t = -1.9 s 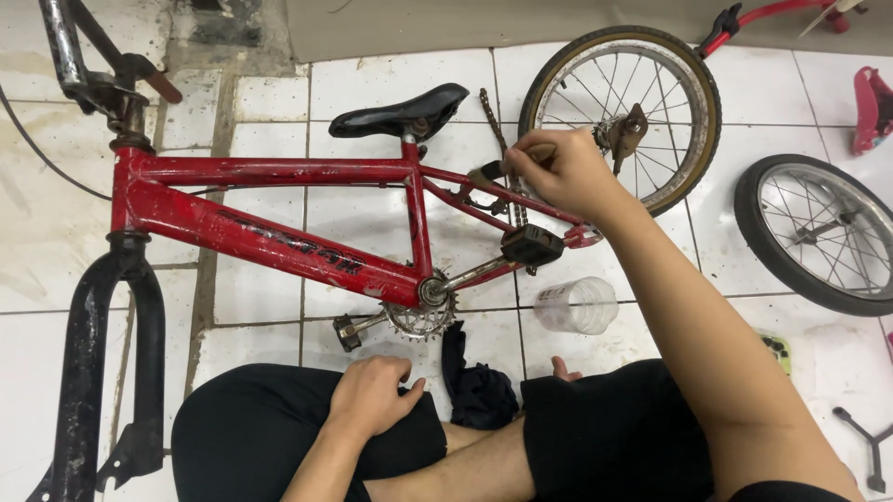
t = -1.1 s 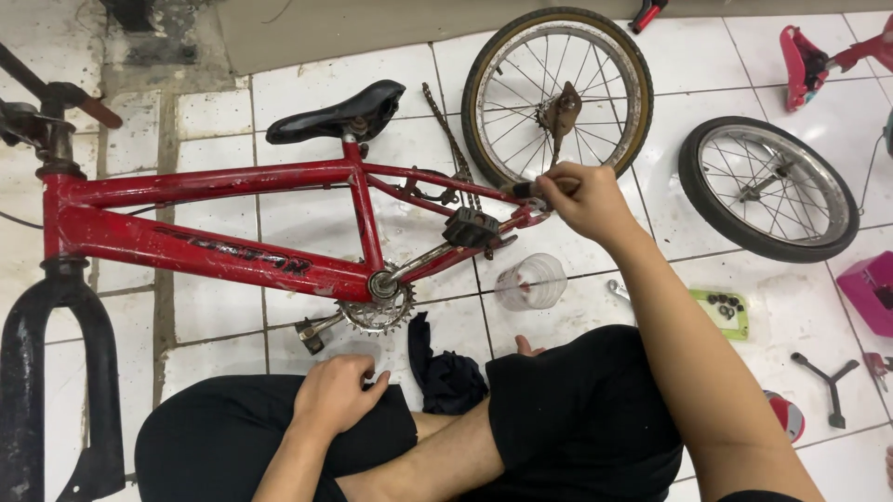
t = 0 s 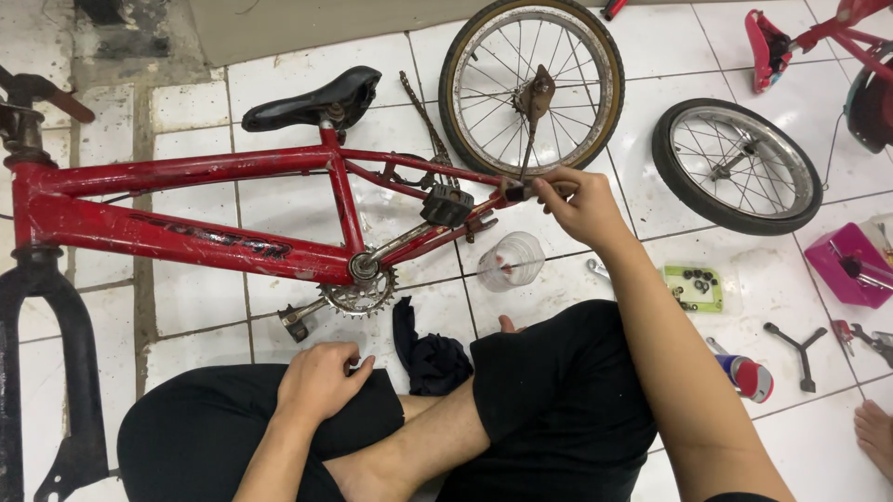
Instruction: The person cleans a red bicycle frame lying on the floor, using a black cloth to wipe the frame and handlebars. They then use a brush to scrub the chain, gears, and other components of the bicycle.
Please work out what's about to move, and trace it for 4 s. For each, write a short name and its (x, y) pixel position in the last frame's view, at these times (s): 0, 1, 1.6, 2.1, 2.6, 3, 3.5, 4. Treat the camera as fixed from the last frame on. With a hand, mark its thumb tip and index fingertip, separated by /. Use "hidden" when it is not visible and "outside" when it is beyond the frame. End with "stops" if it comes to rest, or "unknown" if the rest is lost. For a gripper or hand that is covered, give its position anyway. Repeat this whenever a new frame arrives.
small wooden-handled paintbrush: (532, 191) (521, 179) (538, 167) (539, 176) (511, 211) (439, 268) (399, 284) (410, 280)
right hand: (535, 184)/(533, 192) (526, 169)/(527, 179) (538, 161)/(540, 169) (540, 168)/(543, 176) (503, 213)/(505, 210) (437, 270)/(437, 264) (398, 292)/(393, 284) (412, 286)/(405, 281)

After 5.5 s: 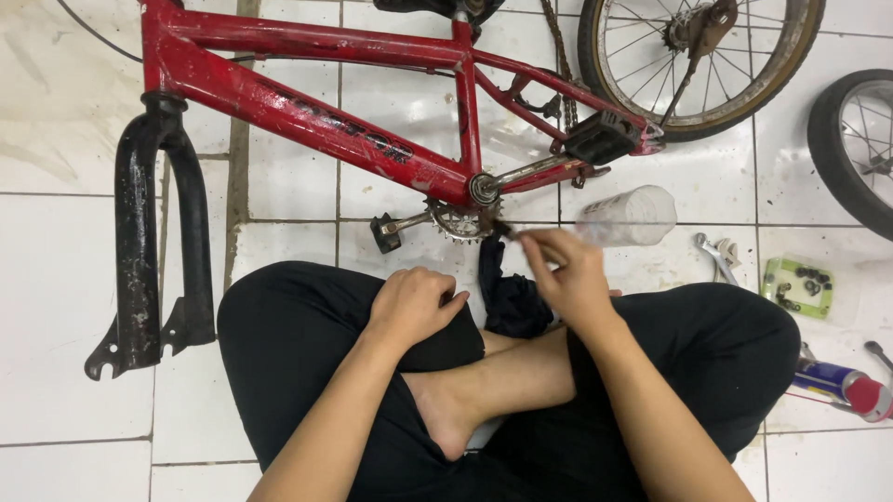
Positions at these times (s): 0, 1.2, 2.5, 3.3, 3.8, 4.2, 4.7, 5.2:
small wooden-handled paintbrush: (519, 237) (477, 243) (462, 236) (525, 222) (519, 235) (503, 253) (461, 234) (458, 240)
right hand: (518, 240)/(515, 238) (492, 246)/(485, 244) (462, 246)/(457, 241) (530, 230)/(526, 227) (521, 241)/(515, 237) (515, 255)/(506, 252) (473, 253)/(467, 238) (460, 254)/(461, 248)

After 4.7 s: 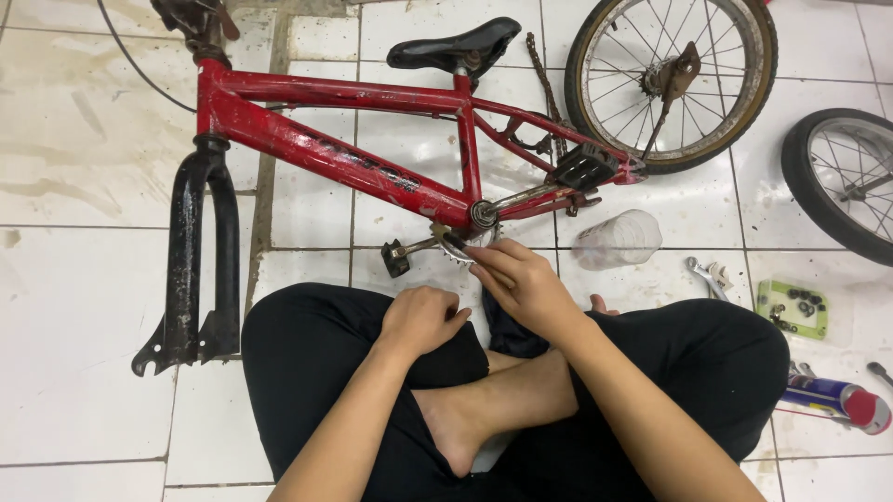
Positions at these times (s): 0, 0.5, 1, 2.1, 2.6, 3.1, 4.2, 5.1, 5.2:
small wooden-handled paintbrush: (462, 251) (460, 258) (481, 267) (487, 303) (426, 262) (439, 263) (446, 271) (505, 289) (504, 287)
blue spray can with red cap: (830, 399) (830, 399) (830, 399) (830, 399) (830, 399) hidden (687, 253) stops
left hand: (466, 310)/(452, 317) (466, 311)/(451, 316) (465, 313)/(451, 316) (501, 311)/(509, 325) (425, 280)/(416, 270) (430, 277)/(429, 283) (419, 284)/(431, 288) (503, 317)/(495, 312) (488, 312)/(488, 310)
right hand: (474, 267)/(468, 254) (462, 270)/(463, 265) (479, 267)/(482, 269) (524, 370)/(535, 322) unknown

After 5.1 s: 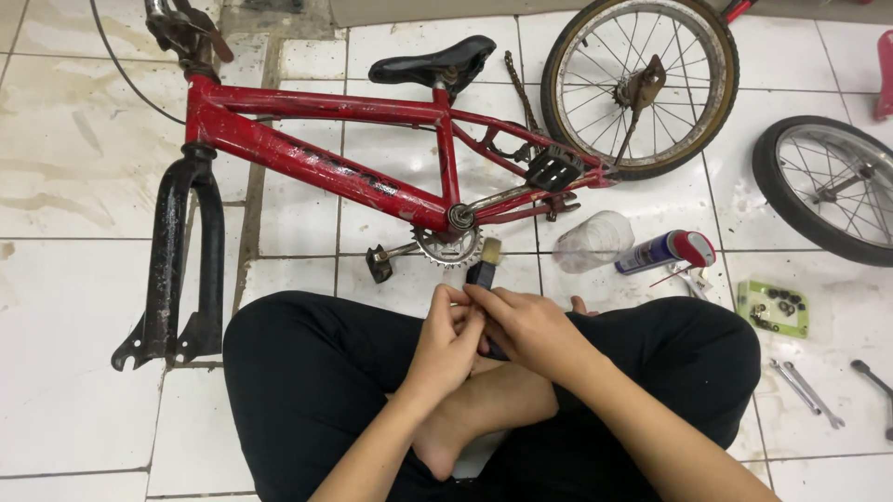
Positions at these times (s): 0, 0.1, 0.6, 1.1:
small wooden-handled paintbrush: (481, 283) (480, 281) (460, 259) (489, 256)
left hand: (480, 311)/(473, 307) (465, 306)/(466, 305) (494, 340)/(494, 335) (491, 331)/(490, 327)
right hand: (495, 325)/(470, 287) (484, 307)/(468, 284) (466, 264)/(466, 257) (487, 252)/(491, 259)

